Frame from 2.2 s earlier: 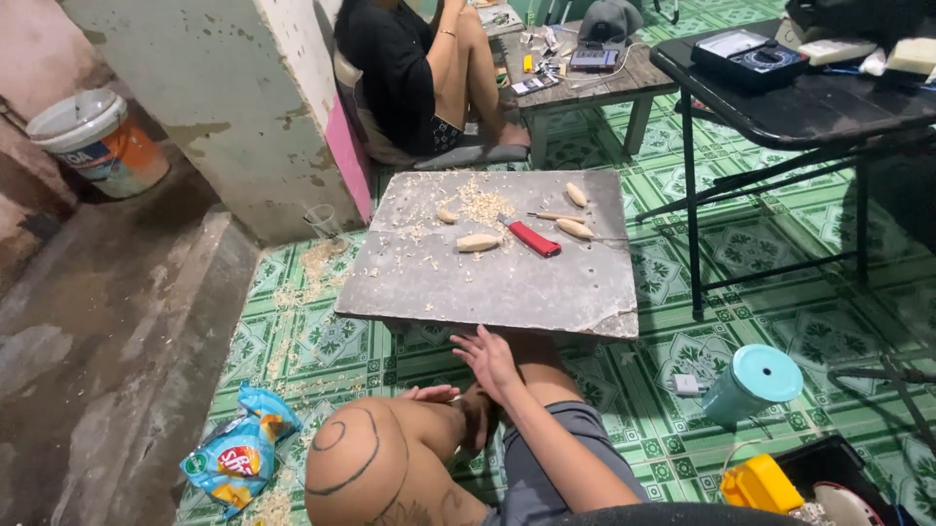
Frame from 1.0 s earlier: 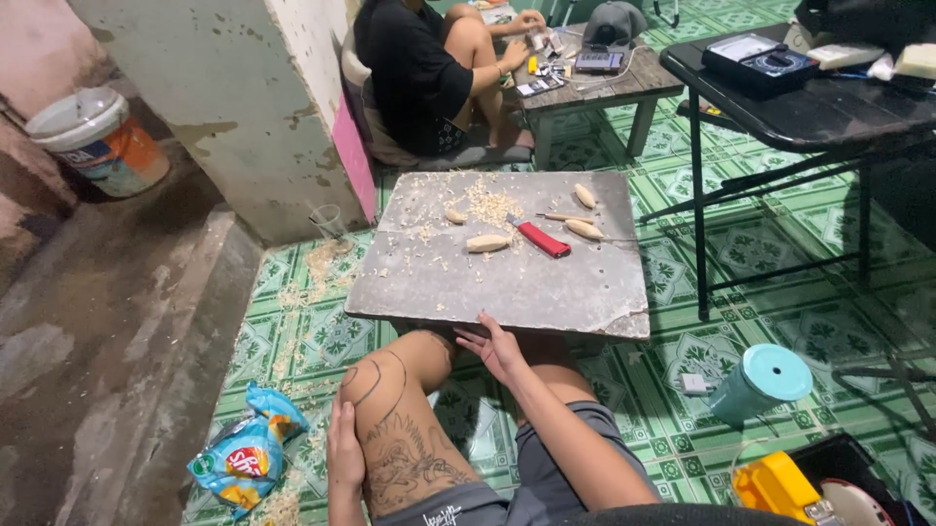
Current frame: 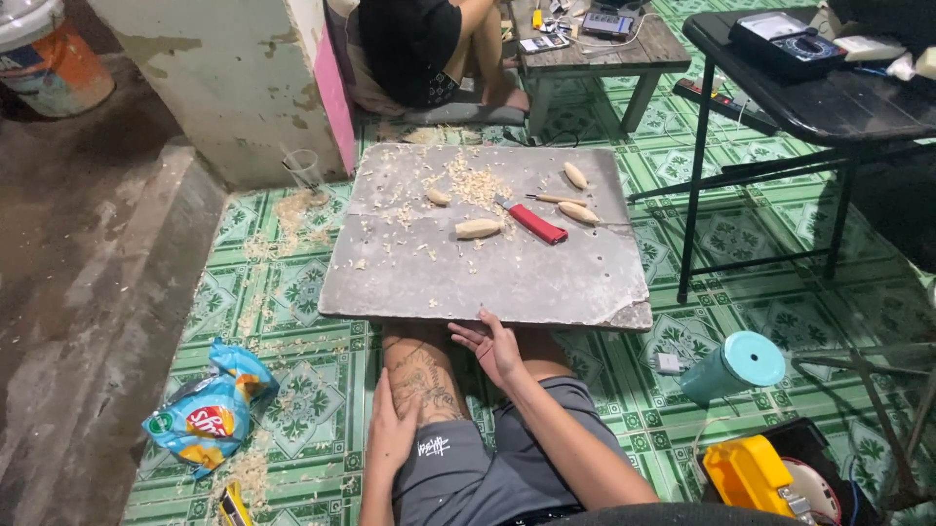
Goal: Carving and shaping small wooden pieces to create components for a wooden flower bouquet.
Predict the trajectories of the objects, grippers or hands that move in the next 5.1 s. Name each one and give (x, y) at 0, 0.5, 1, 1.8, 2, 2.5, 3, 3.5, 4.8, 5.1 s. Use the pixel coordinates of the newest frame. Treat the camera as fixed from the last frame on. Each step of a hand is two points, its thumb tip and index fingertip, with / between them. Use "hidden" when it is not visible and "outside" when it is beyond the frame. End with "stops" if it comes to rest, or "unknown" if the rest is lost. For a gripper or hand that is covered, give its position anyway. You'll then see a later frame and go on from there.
small low table with gray top: (490, 232) (487, 233) (487, 233) (482, 286) stops
oval wooden piece: (478, 228) (478, 228) (478, 228) (478, 266) (482, 289) (471, 270) (463, 259) stops
red utility knife: (534, 222) (534, 222) (534, 222) (534, 222) (534, 222) (515, 250) (504, 222) (508, 234) stops
left hand: (419, 399)/(384, 372) (428, 363)/(421, 352) (453, 355)/(459, 359) (475, 310)/(474, 283) (477, 317)/(478, 291) (475, 286)/(466, 273) (476, 269)/(474, 264) (485, 277)/(473, 275) (494, 279)/(472, 284) (493, 277)/(469, 284)
right hand: (485, 315)/(480, 317) (486, 330)/(478, 331) (489, 349)/(483, 354) (477, 415)/(451, 432) (480, 387)/(469, 393) (512, 298)/(512, 273) (491, 268)/(488, 239) (494, 279)/(488, 258) stops

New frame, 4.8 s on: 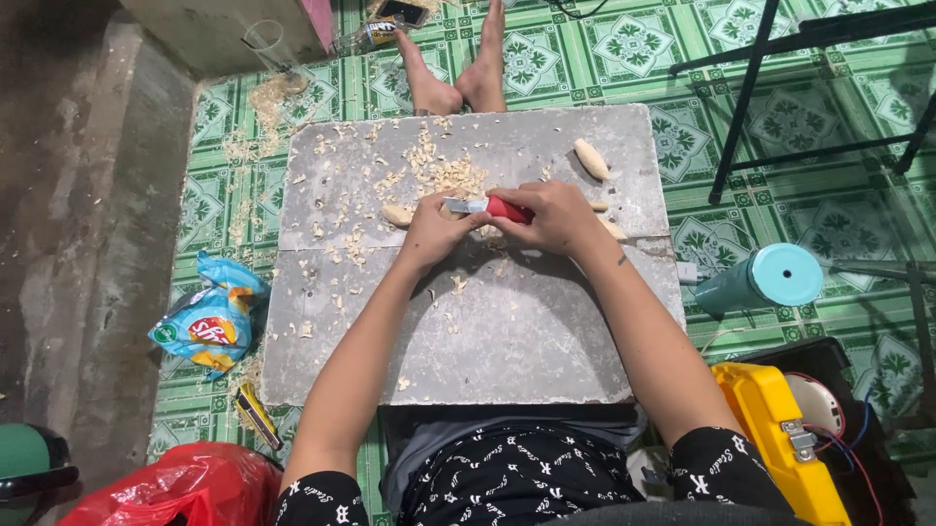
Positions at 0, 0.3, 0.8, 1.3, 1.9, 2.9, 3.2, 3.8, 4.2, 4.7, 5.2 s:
oval wooden piece: (450, 212) (450, 208) (449, 206) (448, 205) (469, 208) (475, 209) (470, 214) stops
red utility knife: (503, 209) (500, 205) (499, 203) (486, 204) (515, 187) (535, 186) (531, 190) (525, 195) (520, 192) (511, 201) (521, 191)
left hand: (496, 218)/(469, 223) (496, 214)/(465, 222) (492, 209)/(466, 216) (481, 198)/(464, 214) (488, 214)/(484, 205) (498, 223)/(493, 210) (491, 227)/(486, 213) (495, 233)/(489, 225) stops
right hand: (494, 218)/(493, 195) (495, 216)/(493, 191) (493, 213)/(490, 191) (491, 204)/(495, 227) (493, 206)/(494, 193) (498, 208)/(497, 205) (498, 210)/(495, 206) (491, 214)/(492, 208) (488, 212)/(488, 204) (493, 216)/(487, 206) (492, 206)/(496, 193)

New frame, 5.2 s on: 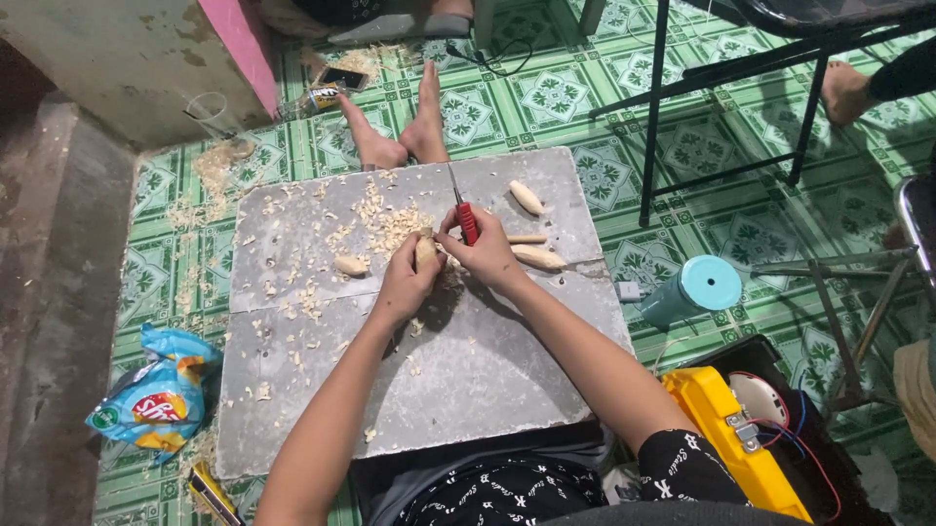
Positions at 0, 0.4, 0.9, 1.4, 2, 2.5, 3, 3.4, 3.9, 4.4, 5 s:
oval wooden piece: (426, 253) (429, 257) (427, 257) (420, 250) (414, 249) (413, 244) (411, 247) (405, 247) (415, 244) (411, 241) (408, 238)
red utility knife: (467, 221) (462, 221) (461, 222) (455, 234) (454, 247) (454, 249) (455, 248) (456, 240) (455, 251) (452, 245) (452, 244)
left hand: (447, 259)/(440, 253) (449, 261)/(437, 258) (449, 262)/(438, 256) (439, 255)/(437, 246) (439, 252)/(430, 250) (441, 251)/(429, 251) (445, 258)/(422, 264) (448, 247)/(416, 264) (452, 260)/(431, 257) (448, 255)/(420, 258) (450, 251)/(428, 245)
right hand: (443, 238)/(445, 225) (438, 243)/(441, 230) (437, 245)/(441, 232) (451, 249)/(450, 228) (449, 259)/(448, 243) (450, 264)/(446, 245) (450, 262)/(446, 245) (454, 252)/(447, 230) (450, 265)/(443, 245) (450, 259)/(443, 237) (448, 257)/(442, 236)

